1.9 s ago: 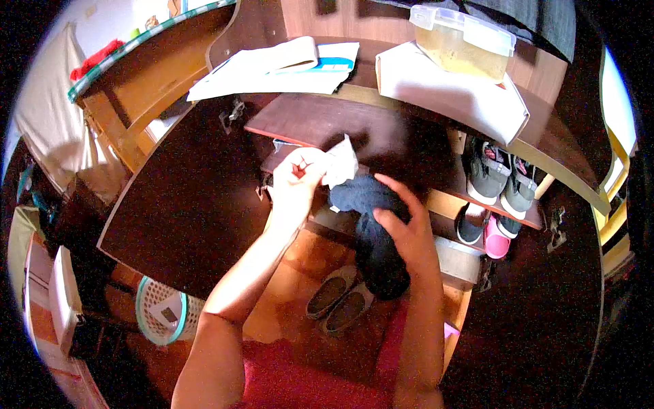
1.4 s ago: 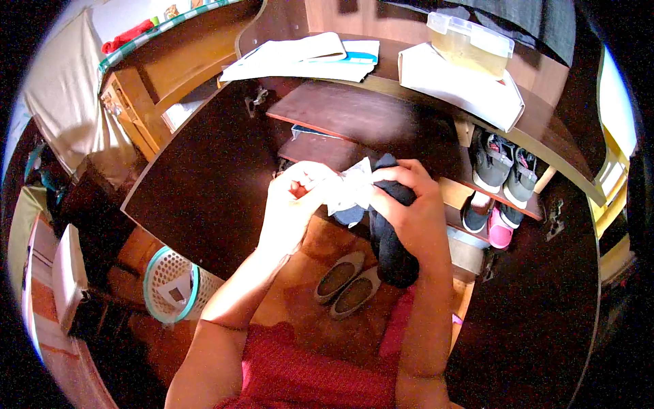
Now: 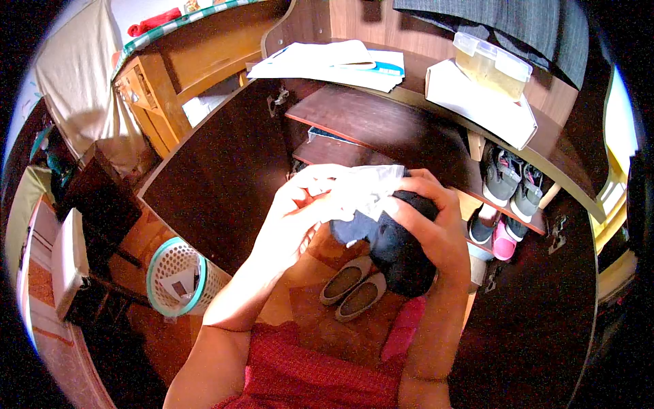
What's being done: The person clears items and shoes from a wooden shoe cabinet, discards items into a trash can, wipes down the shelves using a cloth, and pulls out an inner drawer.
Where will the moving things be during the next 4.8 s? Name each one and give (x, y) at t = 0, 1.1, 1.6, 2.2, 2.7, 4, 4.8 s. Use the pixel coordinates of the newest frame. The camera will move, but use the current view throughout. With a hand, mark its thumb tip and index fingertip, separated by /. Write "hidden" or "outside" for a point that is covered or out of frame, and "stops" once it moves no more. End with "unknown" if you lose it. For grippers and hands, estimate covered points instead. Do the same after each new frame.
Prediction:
dark blue cloth: (393, 237) (370, 236) (370, 246) (377, 228) (383, 228) (434, 141) (420, 131)
small clear plastic packet: (366, 190) (352, 191) (348, 173) (342, 123) (378, 60) (383, 66) (383, 66)
left hand: (337, 200)/(345, 171) (335, 199)/(337, 174) (316, 186)/(321, 171) (322, 142)/(314, 126) (361, 64)/(375, 46) (456, 166)/(459, 154) (428, 144)/(432, 135)
right hand: (390, 211)/(388, 187) (384, 201)/(381, 183) (375, 208)/(372, 189) (390, 184)/(392, 172) (408, 176)/(399, 173) (455, 191)/(451, 184) (442, 195)/(442, 181)

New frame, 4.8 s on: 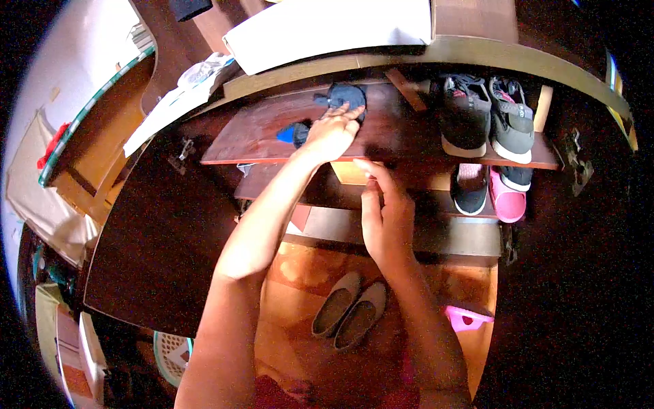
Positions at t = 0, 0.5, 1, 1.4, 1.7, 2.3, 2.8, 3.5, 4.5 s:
dark blue cloth: (332, 110) (231, 132) (344, 115) (355, 95) (291, 109) (309, 124) (326, 123) (260, 131) (262, 120)
left hand: (348, 121)/(352, 106) (240, 142)/(238, 129) (360, 136)/(371, 111) (363, 100)/(363, 87) (283, 126)/(278, 116) (350, 136)/(343, 131) (304, 140)/(316, 128) (258, 146)/(259, 135) (256, 131)/(233, 116)
right hand: (369, 186)/(361, 165) (371, 200)/(362, 184) (365, 198)/(358, 182) (429, 202)/(419, 188) (401, 214)/(392, 202) (333, 206)/(327, 197) (333, 201)/(323, 189) (302, 219)/(293, 209) (322, 239)/(323, 214)

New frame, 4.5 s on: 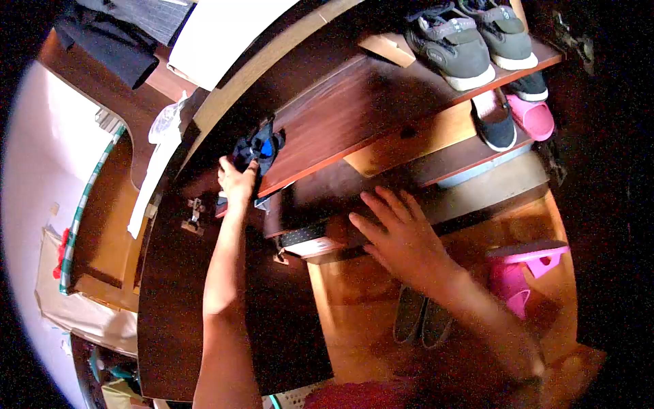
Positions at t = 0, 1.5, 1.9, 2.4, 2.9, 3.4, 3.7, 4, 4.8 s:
dark blue cloth: (257, 149) (250, 151) (238, 173) (257, 138) (309, 104) (358, 72) (282, 117) (246, 155) (240, 162)
left hand: (256, 162)/(227, 158) (248, 143)/(239, 151) (242, 177)/(222, 182) (252, 135)/(239, 145) (300, 102)/(293, 104) (359, 74)/(340, 70) (279, 123)/(261, 125) (247, 158)/(239, 160) (241, 156)/(242, 160)
right hand: (369, 243)/(359, 216) (399, 221)/(386, 194) (393, 239)/(380, 213) (403, 223)/(391, 199) (391, 218)/(380, 188) (413, 209)/(403, 183) (416, 218)/(408, 185) (427, 224)/(417, 193) (358, 234)/(344, 207)

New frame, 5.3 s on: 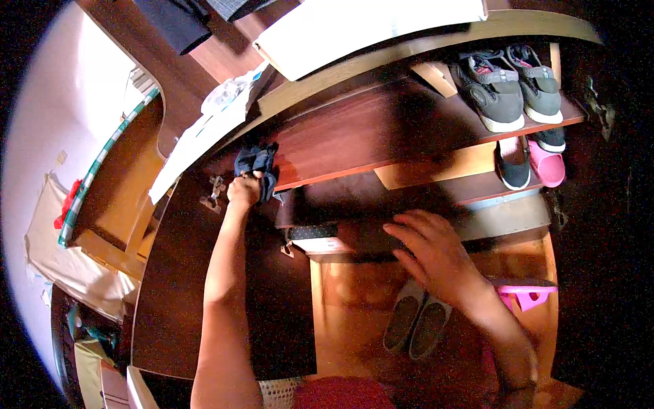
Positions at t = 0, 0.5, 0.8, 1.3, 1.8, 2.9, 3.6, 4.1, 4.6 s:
dark blue cloth: (256, 167) (332, 149) (391, 125) (358, 153) stops
folded brown cardboard insert: (490, 61) (490, 61) (490, 61) (484, 58) (450, 66) (459, 246) (510, 311) (524, 280) (530, 93)
left hand: (258, 172)/(245, 182) (337, 158)/(328, 161) (406, 118)/(385, 116) (420, 66)/(420, 72) (360, 120)/(349, 123) (385, 277)/(378, 260) (450, 324)/(458, 296) (451, 308)/(444, 266) (430, 151)/(404, 125)
right hand: (401, 253)/(392, 226) (429, 251)/(421, 223) (455, 232)/(450, 201) (487, 224)/(484, 194) (495, 171)/(498, 137) (550, 281)/(541, 255) (535, 353)/(545, 344) (555, 359)/(583, 329) unknown

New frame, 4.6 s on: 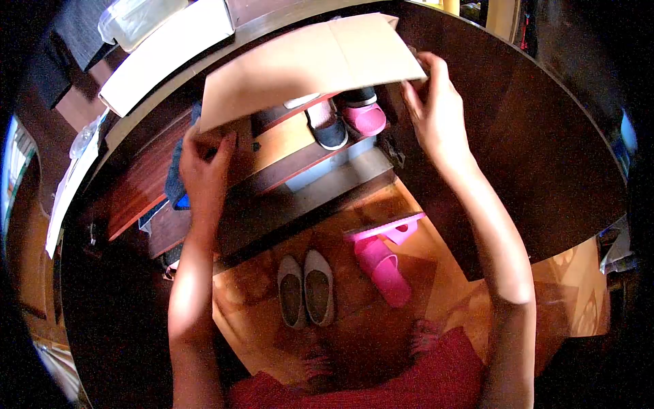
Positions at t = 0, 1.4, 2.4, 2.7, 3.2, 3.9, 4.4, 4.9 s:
folded brown cardboard insert: (312, 63) (309, 51) (298, 49) (296, 45) (293, 45) (290, 46) (297, 45) (318, 102)
gray sneaker with white sole: (301, 101) (301, 101) (301, 101) (301, 101) (301, 101) (301, 101) (291, 82) (293, 171)
gray sneaker with white sole: (333, 59) (333, 59) (333, 59) (333, 59) (333, 59) (319, 63) (335, 74) (375, 159)
left hand: (230, 136)/(208, 124) (246, 117)/(206, 96) (238, 118)/(203, 91) (241, 114)/(209, 83) (238, 111)/(202, 89) (256, 96)/(244, 74) (299, 109)/(274, 77) (307, 228)/(285, 191)
right hand: (405, 86)/(422, 58) (388, 68)/(393, 31) (375, 94)/(376, 64) (371, 89)/(367, 61) (352, 98)/(343, 66) (329, 65)/(326, 39) (335, 81)/(342, 54) (391, 191)/(398, 171)

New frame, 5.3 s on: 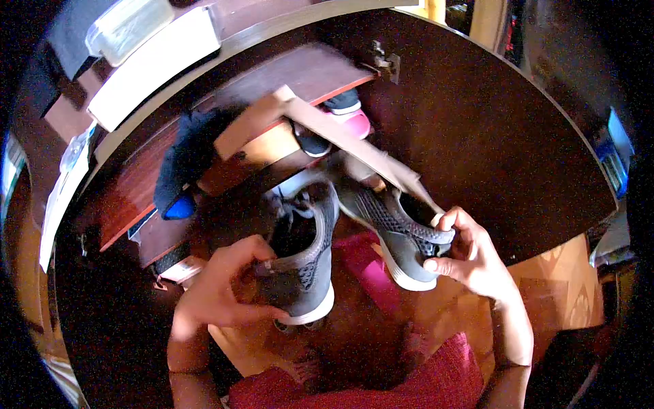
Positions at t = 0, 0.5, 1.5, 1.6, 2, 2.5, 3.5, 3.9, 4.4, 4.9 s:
folded brown cardboard insert: (332, 135) (422, 250) stops
gray sneaker with white sole: (301, 251) (361, 228) (359, 287) (364, 294) (356, 286) (347, 247) (239, 271) outside hidden outside
gray sneaker with white sole: (396, 230) (416, 255) (392, 266) (389, 268) (387, 268) (392, 269) (329, 290) outside outside outside
left hand: (284, 306)/(270, 263) (349, 306)/(363, 302) (369, 334)/(380, 329) (367, 335)/(378, 328) (395, 307)/(380, 308) (371, 323)/(362, 314) (267, 386)/(261, 371) outside unknown
right hand: (421, 258)/(436, 232) (443, 308)/(439, 289) (412, 319)/(415, 313) (400, 322)/(402, 314) (412, 310)/(410, 303) (438, 283)/(440, 251) (444, 305)/(467, 220) outside outside outside/(207, 403)

